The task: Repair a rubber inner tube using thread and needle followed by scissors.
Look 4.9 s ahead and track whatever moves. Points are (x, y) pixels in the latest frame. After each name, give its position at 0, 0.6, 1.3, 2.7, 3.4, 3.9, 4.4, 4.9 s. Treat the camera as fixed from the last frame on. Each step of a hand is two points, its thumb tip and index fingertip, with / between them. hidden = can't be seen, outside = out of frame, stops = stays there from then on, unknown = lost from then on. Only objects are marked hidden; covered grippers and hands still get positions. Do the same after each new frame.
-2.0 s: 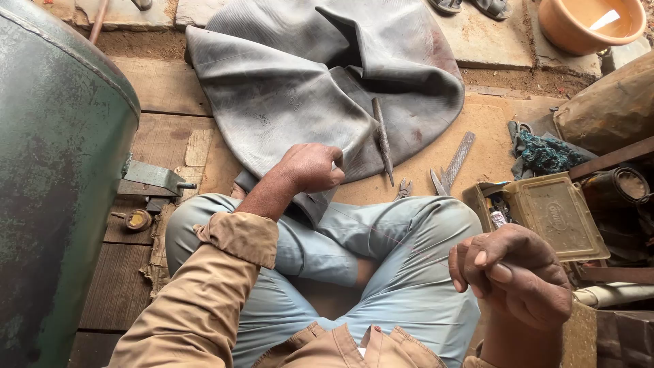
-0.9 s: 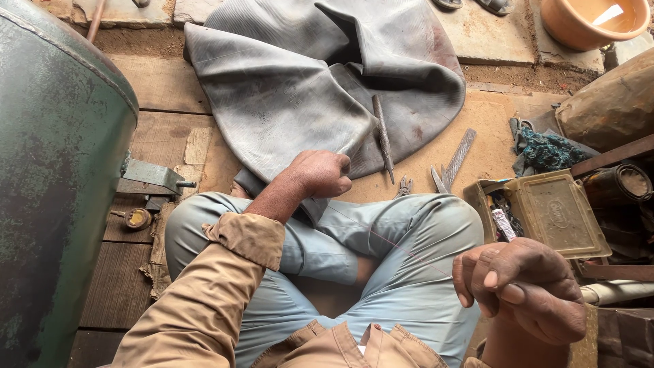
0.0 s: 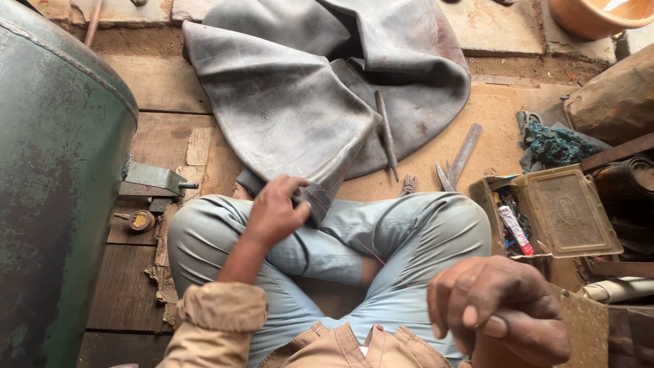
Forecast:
needle with thin pink thread: (370, 248) (328, 205) (314, 210) (315, 203) (313, 201) (313, 199) (313, 199) (324, 203)
left hand: (306, 204)/(305, 184) (306, 198)/(301, 201) (304, 194)/(299, 196) (301, 192)/(297, 194) stops
right hand: (493, 321)/(474, 320) (384, 215)/(372, 215) (318, 218)/(320, 218) (316, 213)/(319, 215) (315, 208)/(318, 208) (315, 208)/(318, 205) (315, 208)/(316, 206) (332, 216)/(331, 216)

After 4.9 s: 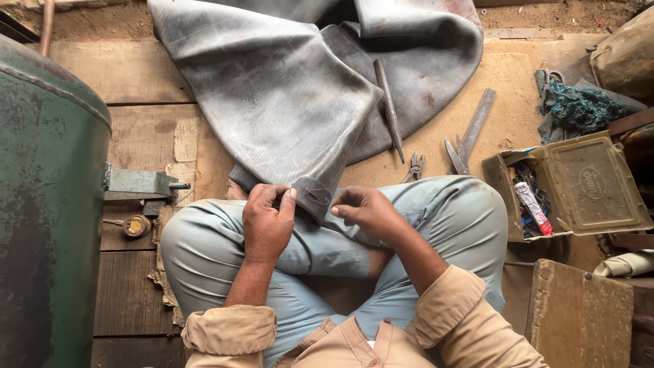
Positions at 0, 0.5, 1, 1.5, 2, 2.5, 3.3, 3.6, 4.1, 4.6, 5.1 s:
grey rubber inner tube: (312, 67) (316, 67) (314, 67) (313, 68) (313, 67) (314, 67) (307, 72) (296, 84) (282, 141) (302, 104) (307, 99)
needle with thin pink thread: (323, 199) (320, 199) (320, 194) (320, 194) (321, 196) (320, 197) (373, 254) (273, 281) (267, 173) (181, 172) (203, 143)
left hand: (292, 191)/(289, 191) (292, 191)/(289, 190) (287, 187)/(285, 181) (283, 190)/(283, 179) (283, 186)/(276, 172) (280, 188)/(275, 172) (279, 194)/(280, 177) (271, 199)/(271, 179) (188, 200)/(210, 196) outside/(32, 91) (48, 39)/(73, 33)
right hand: (333, 213)/(332, 212) (326, 210)/(327, 206) (333, 204)/(331, 200) (332, 203)/(331, 201) (334, 201)/(332, 198) (331, 207)/(330, 203) (526, 276)/(495, 266) (366, 274)/(342, 257) (321, 165)/(311, 155) (312, 196)/(312, 189) (312, 194)/(316, 194)

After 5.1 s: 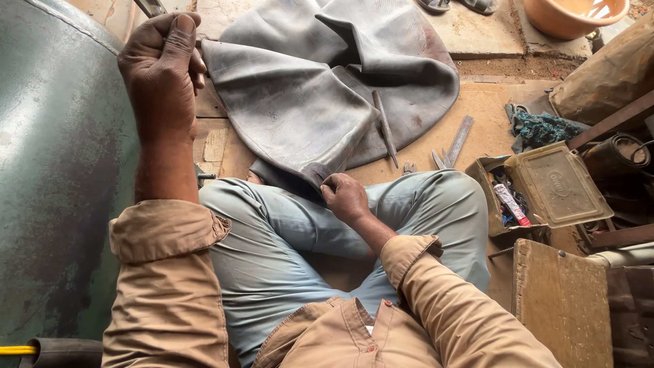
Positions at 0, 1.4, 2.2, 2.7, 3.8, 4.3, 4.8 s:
needle with thin pink thread: (255, 102) (263, 106) (262, 108) (262, 111) (262, 115) (263, 116) (267, 121)
left hand: (184, 20)/(195, 21) (191, 29)/(204, 35) (194, 34)/(206, 38) (198, 44)/(209, 49) (196, 49)/(205, 54) (199, 52)/(207, 57) (209, 64)/(217, 67)
right hand: (322, 187)/(326, 188) (357, 197)/(363, 182) (334, 190)/(338, 190) (349, 195)/(352, 194) (330, 183)/(332, 176) (333, 188)/(336, 185) (340, 194)/(341, 191)

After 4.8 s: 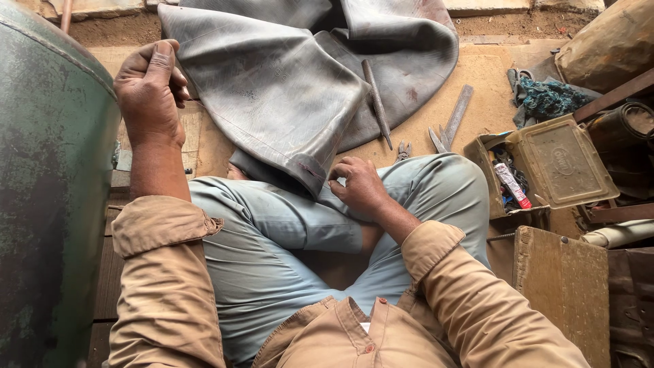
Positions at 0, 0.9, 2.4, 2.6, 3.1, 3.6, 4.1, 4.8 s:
needle with thin pink thread: (242, 109) (252, 118) (254, 113) (257, 117) (259, 121) (258, 123) (259, 123) (305, 167)
left hand: (163, 44)/(175, 46) (185, 61)/(194, 66) (190, 52)/(198, 56) (197, 61)/(205, 64) (202, 67)/(210, 69) (201, 73)/(209, 75) (203, 75)/(210, 77) (291, 148)/(291, 143)

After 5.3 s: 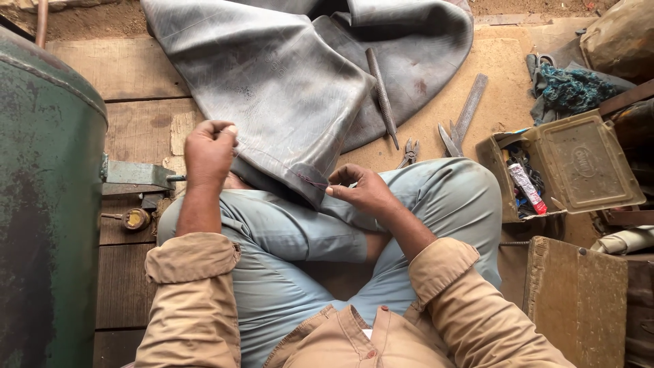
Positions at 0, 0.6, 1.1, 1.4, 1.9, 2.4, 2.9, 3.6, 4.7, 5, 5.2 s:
grey rubber inner tube: (307, 62) (307, 62) (307, 62) (298, 67) (293, 69) (293, 69) (293, 69) (293, 69) (303, 63) (294, 67) (294, 67)
needle with thin pink thread: (296, 174) (289, 176) (257, 157) (247, 164) (247, 164) (246, 164) (253, 166) (278, 176) (235, 192) (243, 196) (250, 195)
left hand: (233, 130)/(232, 126) (199, 126)/(201, 124) (186, 127)/(187, 124) (189, 129)/(189, 125) (188, 128)/(190, 126) (186, 127)/(187, 125) (182, 128)/(183, 125) (157, 133)/(153, 127) (87, 204)/(77, 191) (116, 199)/(106, 186) (139, 192)/(133, 179)
right hand: (328, 191)/(332, 182) (337, 265)/(336, 212) (332, 204)/(335, 195) (310, 178)/(316, 182) (316, 176)/(320, 172) (311, 180)/(316, 181) (325, 189)/(321, 184) (332, 190)/(321, 198) (305, 174)/(313, 179) (317, 174)/(320, 176) (302, 176)/(313, 185)

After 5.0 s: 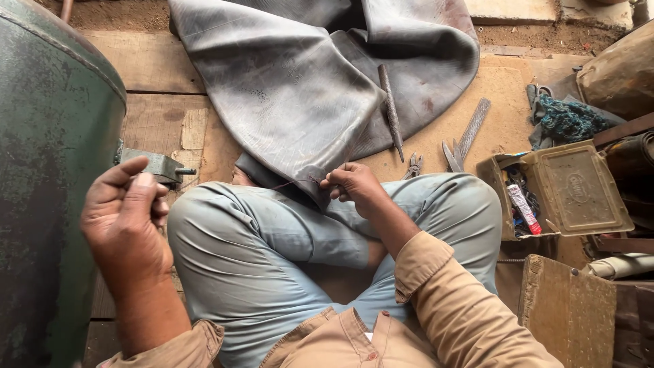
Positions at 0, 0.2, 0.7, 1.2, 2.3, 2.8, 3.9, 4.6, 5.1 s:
needle with thin pink thread: (261, 187) (267, 187) (266, 186) (270, 180) (290, 192) (307, 185) (288, 198) (293, 196) (300, 198)
left hand: (147, 175)/(139, 161) (169, 171)/(164, 157) (163, 170)/(158, 155) (153, 166)/(149, 154) (181, 247)/(180, 232) (295, 206)/(287, 183) (304, 213)/(310, 213) (296, 214)/(303, 215) (292, 211)/(297, 212)
right hand: (330, 175)/(332, 177) (314, 175)/(324, 186) (330, 177)/(333, 176) (361, 181)/(354, 171) (378, 172)/(360, 158) (368, 173)/(346, 160) (334, 219)/(312, 180) (308, 208)/(304, 203) (319, 196)/(315, 196)

